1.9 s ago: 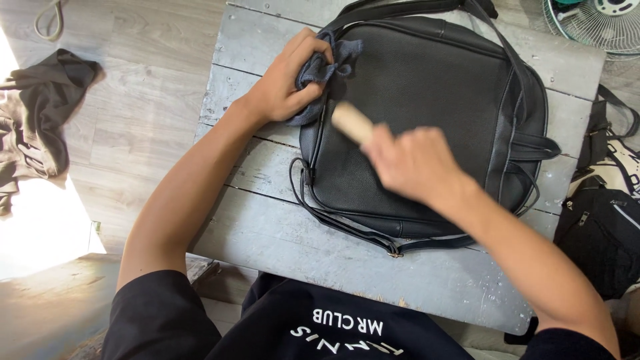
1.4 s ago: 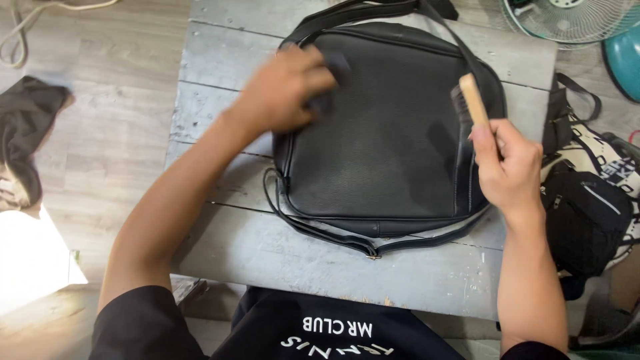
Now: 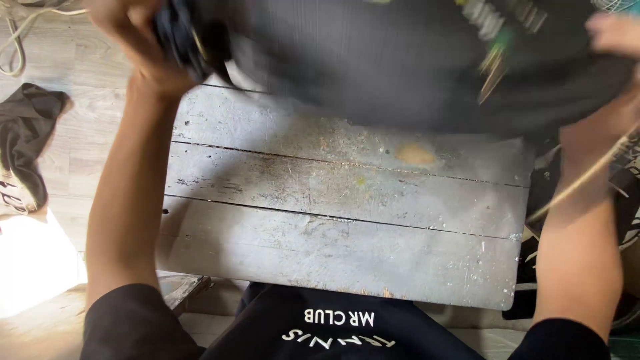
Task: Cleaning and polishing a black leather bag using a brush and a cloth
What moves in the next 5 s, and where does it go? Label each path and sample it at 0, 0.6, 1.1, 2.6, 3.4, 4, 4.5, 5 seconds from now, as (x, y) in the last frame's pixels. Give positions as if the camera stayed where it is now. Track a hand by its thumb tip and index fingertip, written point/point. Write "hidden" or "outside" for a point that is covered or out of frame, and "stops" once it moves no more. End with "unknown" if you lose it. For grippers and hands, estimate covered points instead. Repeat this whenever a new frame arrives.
black leather backpack: (410, 55) (380, 108) (379, 118) (373, 129) stops
wooden brush: (590, 168) (547, 156) (521, 60) (329, 193) (362, 147) (410, 101) (325, 128) (356, 79)
blue-gray cloth: hidden (194, 100) (286, 118) (300, 88) (308, 110) (336, 207) (265, 67) (268, 71)
right hand: (627, 80)/(578, 51) (541, 129)/(557, 141) (466, 88)/(499, 71) (350, 182)/(351, 179) (390, 168)/(386, 172) (431, 111)/(430, 133) (347, 124)/(370, 131) (361, 102)/(385, 108)

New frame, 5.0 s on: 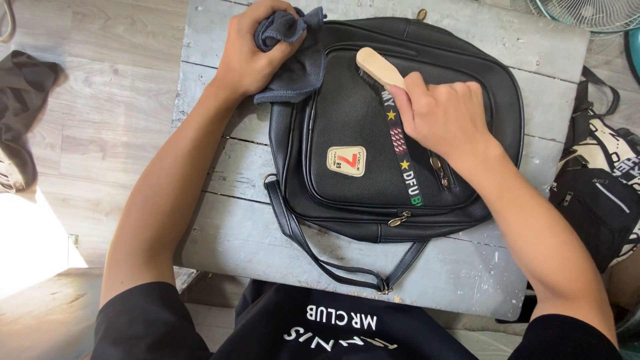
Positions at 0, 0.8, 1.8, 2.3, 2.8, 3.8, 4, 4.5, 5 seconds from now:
wooden brush: (383, 73) (436, 52) (335, 72) (408, 96) (432, 101) (420, 55) (411, 61) (393, 122) (398, 143)
blue-gray cloth: (291, 56) (334, 105) (276, 65) (335, 105) (353, 167) stops
left hand: (299, 39)/(296, 20) (354, 97)/(369, 83) (279, 41)/(283, 26) (332, 115)/(343, 85) (360, 158)/(375, 130) (352, 168)/(364, 136) (358, 170)/(363, 139) (360, 181)/(363, 148) (359, 177)/(361, 144)
right hand: (386, 97)/(410, 107) (456, 77)/(446, 102) (358, 79)/(377, 93) (426, 123)/(425, 129) (443, 119)/(448, 134) (435, 72)/(449, 88) (420, 89)/(437, 94) (428, 130)/(444, 133) (431, 153)/(451, 151)

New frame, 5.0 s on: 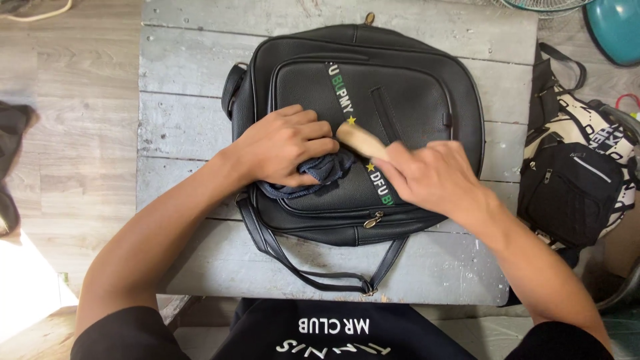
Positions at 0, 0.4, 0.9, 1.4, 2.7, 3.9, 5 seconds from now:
wooden brush: (364, 142) (494, 87) (473, 90) (369, 181) (493, 109) (390, 169) (414, 66)
blue-gray cloth: (316, 172) (346, 122) (368, 204) (245, 54) (377, 94) (343, 62) (317, 108)
left hand: (327, 180)/(327, 147) (358, 117)/(372, 87) (382, 188)/(401, 163) (268, 42)/(251, 23) (384, 105)/(404, 77) (354, 62)/(364, 31) (329, 121)/(328, 89)
right hand: (396, 148)/(415, 145) (489, 121)/(475, 132) (482, 116)/(465, 135) (397, 167)/(416, 164) (508, 130)/(483, 150) (420, 171)/(427, 178) (419, 79)/(441, 96)

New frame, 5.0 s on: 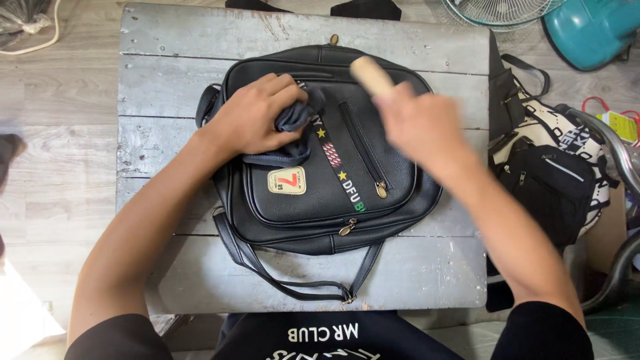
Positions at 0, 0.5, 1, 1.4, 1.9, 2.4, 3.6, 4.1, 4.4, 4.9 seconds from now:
wooden brush: (374, 80) (367, 86) (402, 118) (400, 157) (418, 172) (445, 149) (378, 158) (374, 162) (389, 138) (351, 132)
blue-gray cloth: (290, 125) (289, 125) (290, 126) (290, 124) (292, 124) (375, 184) (287, 131) stops
left hand: (303, 136)/(299, 107) (306, 131)/(299, 104) (305, 128)/(299, 104) (303, 130)/(298, 103) (298, 128)/(299, 98) (394, 192)/(410, 162) (300, 134)/(291, 103) (300, 135)/(292, 107) stops
right hand: (379, 91)/(403, 105) (374, 111)/(394, 116) (404, 146)/(426, 152) (413, 177)/(423, 180) (427, 195)/(440, 203) (458, 166)/(441, 184) (397, 171)/(415, 182) (395, 175)/(416, 182) (400, 164)/(422, 168) (369, 149)/(389, 150)

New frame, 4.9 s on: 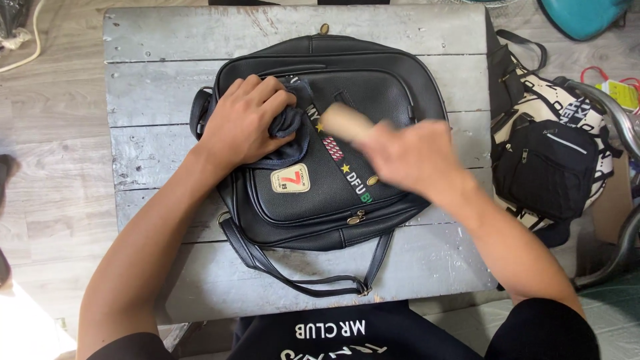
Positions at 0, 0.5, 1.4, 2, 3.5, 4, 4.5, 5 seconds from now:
wooden brush: (348, 125) (373, 192) (361, 191) (419, 133) (290, 176) (318, 158) (361, 138) (380, 113)
blue-gray cloth: (286, 128) (280, 129) (300, 134) (345, 201) (207, 77) (206, 80) (269, 119) (318, 166)
left hand: (300, 130)/(291, 102) (294, 131)/(286, 101) (304, 143)/(303, 115) (357, 183)/(373, 164) (181, 44)/(194, 56) (181, 45)/(195, 55) (286, 124)/(287, 96) (340, 155)/(342, 142)
right hand: (367, 142)/(388, 142) (400, 200)/(421, 204) (385, 199)/(396, 207) (434, 151)/(422, 182) (309, 173)/(328, 167) (341, 162)/(366, 165) (381, 166)/(381, 174) (392, 134)/(393, 162)

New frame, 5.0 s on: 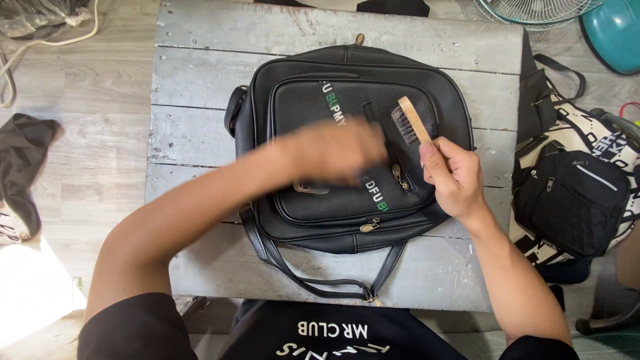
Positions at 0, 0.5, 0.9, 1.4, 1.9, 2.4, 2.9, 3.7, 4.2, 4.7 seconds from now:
wooden brush: (413, 125) (391, 136) (336, 106) (318, 114) (313, 186) (339, 145) (384, 135) (332, 200) (396, 126) (334, 202)
blue-gray cloth: (345, 170) (297, 197) (263, 111) (258, 102) (260, 102) (259, 108) (311, 174) (285, 98) stops
left hand: (369, 161)/(371, 149) (305, 185)/(318, 160) (268, 96)/(259, 82) (262, 86)/(255, 75) (264, 86)/(256, 75) (264, 94)/(257, 79) (325, 187)/(338, 162) (297, 93)/(289, 74) stops
right hand: (424, 146)/(420, 175) (402, 158)/(410, 169) (347, 127)/(370, 135) (332, 132)/(354, 131) (329, 191)/(350, 185) (352, 164)/(372, 163) (393, 153)/(404, 165) (357, 197)/(377, 200) (395, 151)/(415, 164) (361, 200)/(371, 203)

